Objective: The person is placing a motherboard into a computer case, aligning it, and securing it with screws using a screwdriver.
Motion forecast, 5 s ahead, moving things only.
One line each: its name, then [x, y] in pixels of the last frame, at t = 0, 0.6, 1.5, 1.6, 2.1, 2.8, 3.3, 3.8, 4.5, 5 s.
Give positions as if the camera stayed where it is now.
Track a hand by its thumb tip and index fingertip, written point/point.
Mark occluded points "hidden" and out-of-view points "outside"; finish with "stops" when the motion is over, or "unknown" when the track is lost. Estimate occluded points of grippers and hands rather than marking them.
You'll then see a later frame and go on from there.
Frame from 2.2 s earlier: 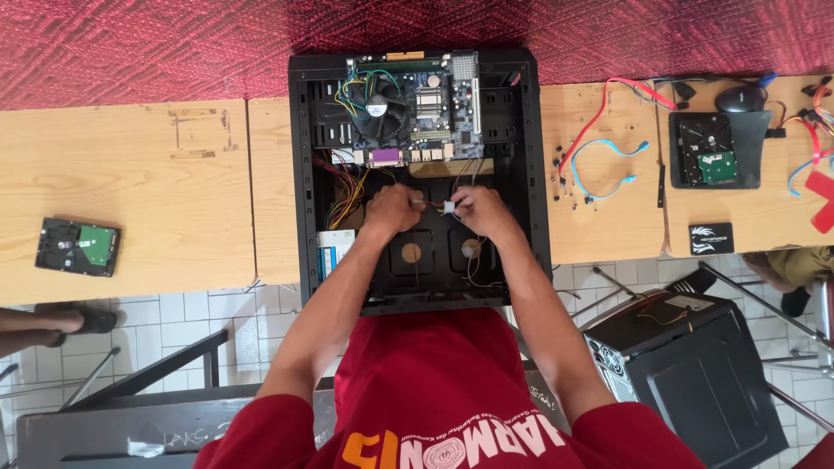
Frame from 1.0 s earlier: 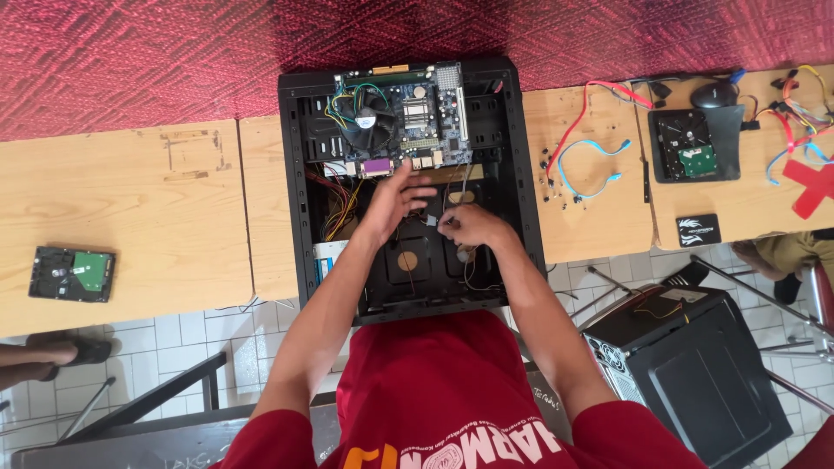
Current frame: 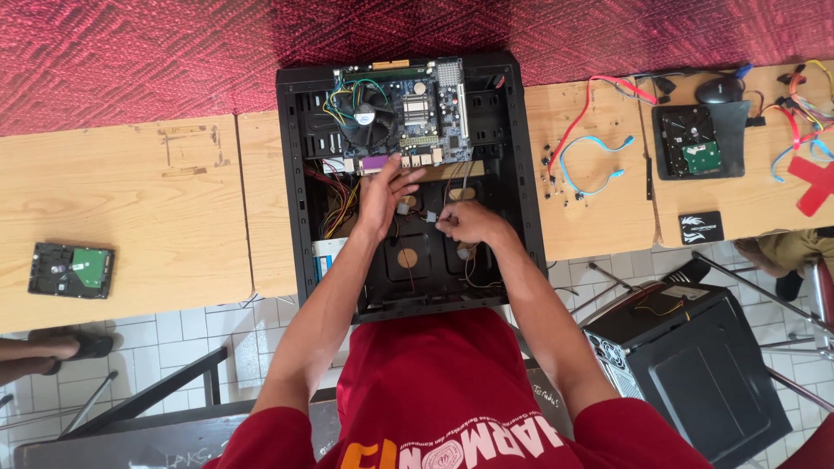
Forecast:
power cable with white Molex connector: [427, 216] [425, 219] [407, 240] [406, 240] [403, 239] [417, 241] [415, 255] stops
thin white front-panel wires: [467, 244] [464, 244] [451, 217] [449, 219] [450, 225] [453, 210] [455, 214] [457, 246] stops
left hand: [400, 156]/[405, 163] [420, 246]/[421, 218] [411, 214]/[394, 192] [408, 209]/[385, 181] [416, 212]/[400, 210] [412, 238]/[398, 239] [402, 260]/[395, 252] [445, 241]/[442, 241] [352, 134]/[315, 106] [371, 130]/[346, 104]
right hand: [439, 230]/[440, 228] [454, 236]/[451, 226] [440, 251]/[446, 231] [441, 256]/[449, 237] [451, 216]/[466, 194] [443, 244]/[440, 221] [434, 246]/[440, 224] [434, 200]/[453, 220] [465, 114]/[464, 113] [464, 117]/[458, 109]

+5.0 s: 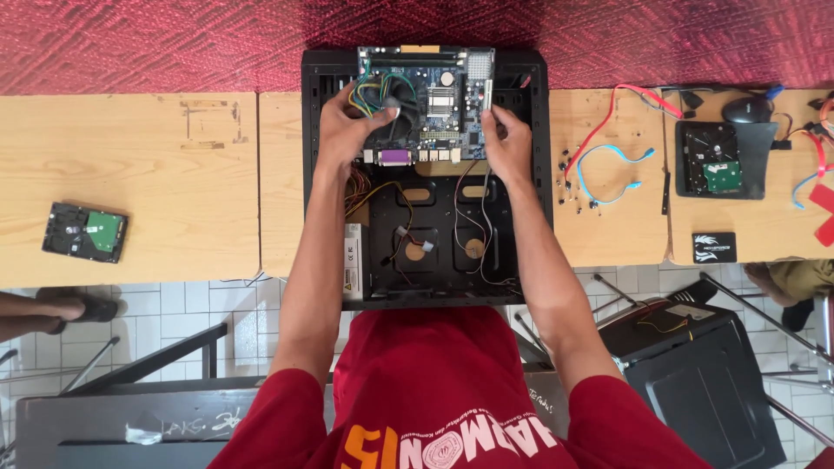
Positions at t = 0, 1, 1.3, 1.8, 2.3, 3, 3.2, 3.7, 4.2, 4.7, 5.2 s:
blue motherboard with CPU fan: [425, 106] [426, 121] [427, 123] [438, 130] [440, 126] [428, 127] [426, 128] [442, 146] [450, 161] stops
left hand: [393, 116]/[371, 88] [389, 158]/[375, 148] [424, 168]/[394, 145] [417, 182]/[390, 155] [416, 186]/[391, 159] [411, 180]/[382, 153] [416, 178]/[384, 150] [427, 185]/[402, 149] [436, 193]/[412, 141] [450, 203]/[424, 145] [447, 198]/[420, 142]
right hand: [487, 111]/[482, 104] [451, 213]/[449, 195] [449, 175]/[447, 171] [445, 176]/[458, 182] [441, 175]/[452, 174] [452, 172]/[431, 212] [438, 194]/[442, 238] [533, 143]/[546, 132] [491, 150]/[508, 138] [453, 167]/[538, 112] [453, 164]/[534, 110]

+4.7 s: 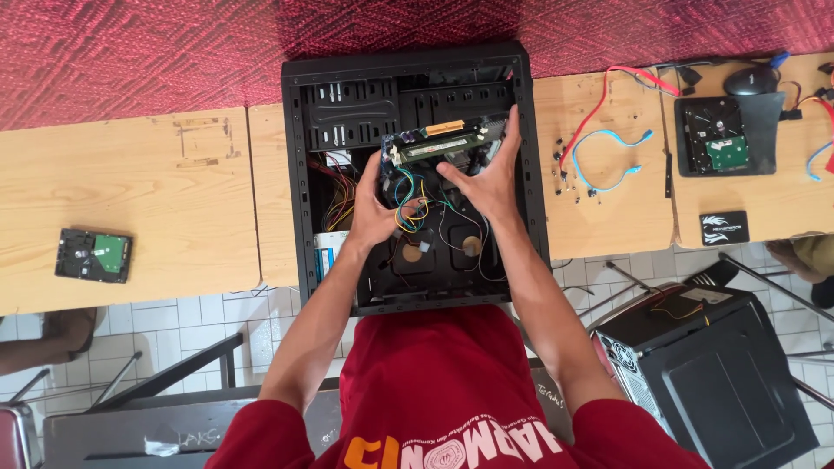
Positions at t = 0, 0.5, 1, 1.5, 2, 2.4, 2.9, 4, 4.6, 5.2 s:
blue motherboard with CPU fan: [440, 167] [437, 165] [406, 123] [380, 112] [357, 111] [352, 113] [354, 115] [360, 115] [349, 116] [316, 117]
power cable with white Molex connector: [416, 244] [416, 244] [416, 244] [416, 244] [410, 243] [402, 238] [427, 203] [427, 244] [437, 232] [447, 239]
left hand: [431, 203]/[401, 147] [428, 199]/[396, 143] [362, 165]/[337, 140] [326, 163]/[326, 150] [296, 161]/[312, 147] [295, 165]/[313, 145] [293, 164]/[311, 145] [300, 163]/[317, 148] [292, 166]/[309, 149] [272, 169]/[292, 145]
right hand: [434, 166]/[518, 103] [434, 163]/[513, 101] [534, 138]/[480, 147] [425, 230]/[425, 229] [406, 268]/[392, 235] [392, 258]/[395, 238] [431, 183]/[421, 173] [424, 254]/[425, 248] [437, 233]/[451, 233] [399, 187]/[392, 209]

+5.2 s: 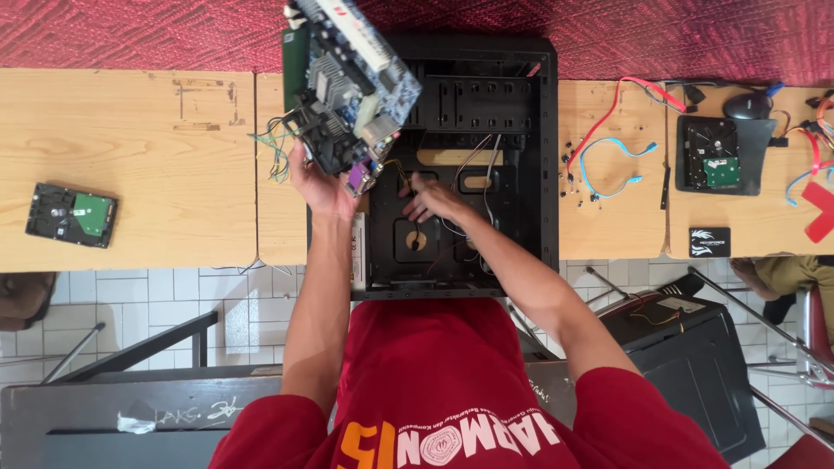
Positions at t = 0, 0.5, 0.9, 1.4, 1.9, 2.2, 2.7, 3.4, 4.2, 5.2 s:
blue motherboard with CPU fan: [348, 86] [339, 87] [354, 92] [351, 92] [317, 90] [289, 92] [267, 91] [404, 123] [422, 142] [439, 143]
power cable with white Molex connector: [460, 228] [477, 236] [477, 236] [477, 236] [477, 236] [477, 236] [477, 236] [477, 236] hidden hidden
yellow and black CPU power cable: [391, 169] [412, 208] [426, 203] [435, 198] [423, 176] [376, 138] [340, 164] [329, 106] stops
thin white front-panel wires: [476, 189] [476, 189] [476, 189] [476, 189] [476, 189] [476, 189] [476, 189] [476, 189] hidden [482, 249]
left hand: [297, 136]/[318, 114] [291, 140]/[312, 115] [298, 140]/[322, 116] [295, 137]/[319, 114] [271, 137]/[294, 105] [262, 149]/[274, 114] [242, 147]/[258, 116] [338, 154]/[337, 125] [355, 164]/[358, 135] [387, 152]/[374, 133]
right hand: [414, 171]/[402, 194] [419, 187]/[409, 172] [439, 166]/[423, 157] [453, 144]/[433, 150] [419, 115]/[404, 107] [331, 54]/[331, 27] [241, 37]/[233, 17] [455, 190]/[451, 169] [441, 226]/[453, 246] [460, 257]/[455, 247]

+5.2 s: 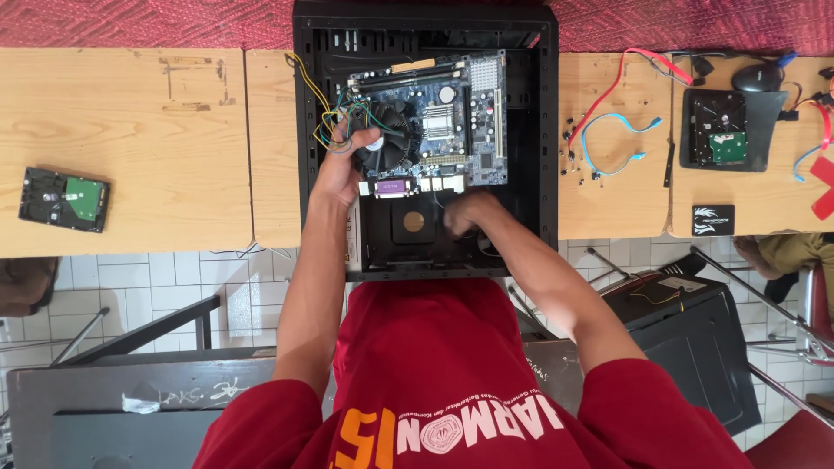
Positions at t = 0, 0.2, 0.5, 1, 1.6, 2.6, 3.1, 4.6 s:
blue motherboard with CPU fan: [429, 126] [428, 128] [433, 132] [428, 150] [440, 169] [436, 175] [428, 179] [423, 190]
power cable with white Molex connector: hidden [487, 217] [478, 215] [491, 224] [486, 223] hidden hidden [475, 201]
thin white front-panel wires: [476, 234] [485, 226] [486, 231] [494, 217] [493, 234] [503, 174] [496, 156] [485, 160]
left hand: [375, 136]/[362, 117] [380, 136]/[368, 116] [386, 135]/[372, 112] [403, 153]/[384, 123] [426, 180]/[408, 134] [433, 181]/[407, 143] [431, 179]/[402, 149] [405, 193]/[382, 176]
right hand: [456, 242]/[452, 231] [462, 226]/[481, 222] [472, 218]/[490, 222] [506, 230]/[511, 226] [497, 225]/[503, 222] [485, 212]/[496, 205] [489, 176]/[502, 165] [472, 183]/[469, 180]

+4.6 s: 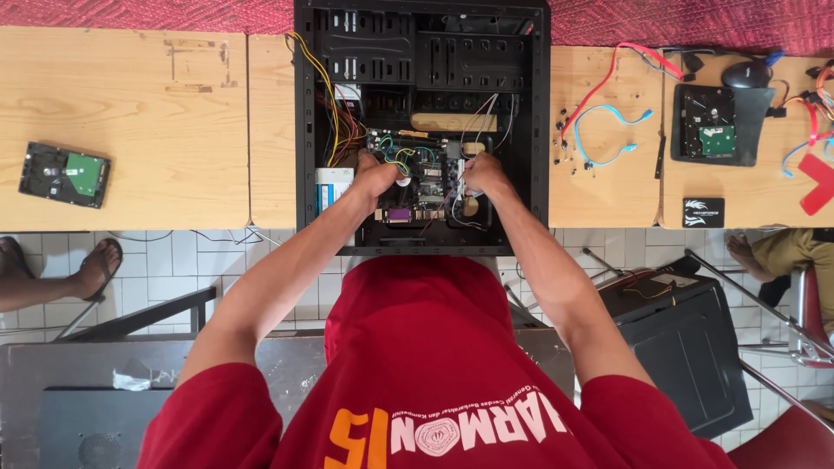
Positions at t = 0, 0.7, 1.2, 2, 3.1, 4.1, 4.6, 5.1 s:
blue motherboard with CPU fan: [417, 176] [422, 187] [421, 195] [420, 202] stops
power cable with white Molex connector: [469, 190] [479, 204] [481, 206] [481, 208] hidden hidden [473, 213] [470, 216]
left hand: [400, 178]/[378, 162] [404, 191]/[373, 162] [406, 188]/[368, 174] [408, 201]/[371, 170] [416, 182]/[417, 163] [410, 168]/[411, 160] [406, 177]/[413, 173] [407, 175]/[415, 172]
right hand: [467, 173]/[464, 171] [469, 182]/[476, 192] [464, 186]/[473, 197] [462, 189]/[474, 197] [455, 196]/[474, 199] [456, 192]/[467, 201] [456, 200]/[469, 207] [452, 202]/[466, 208]

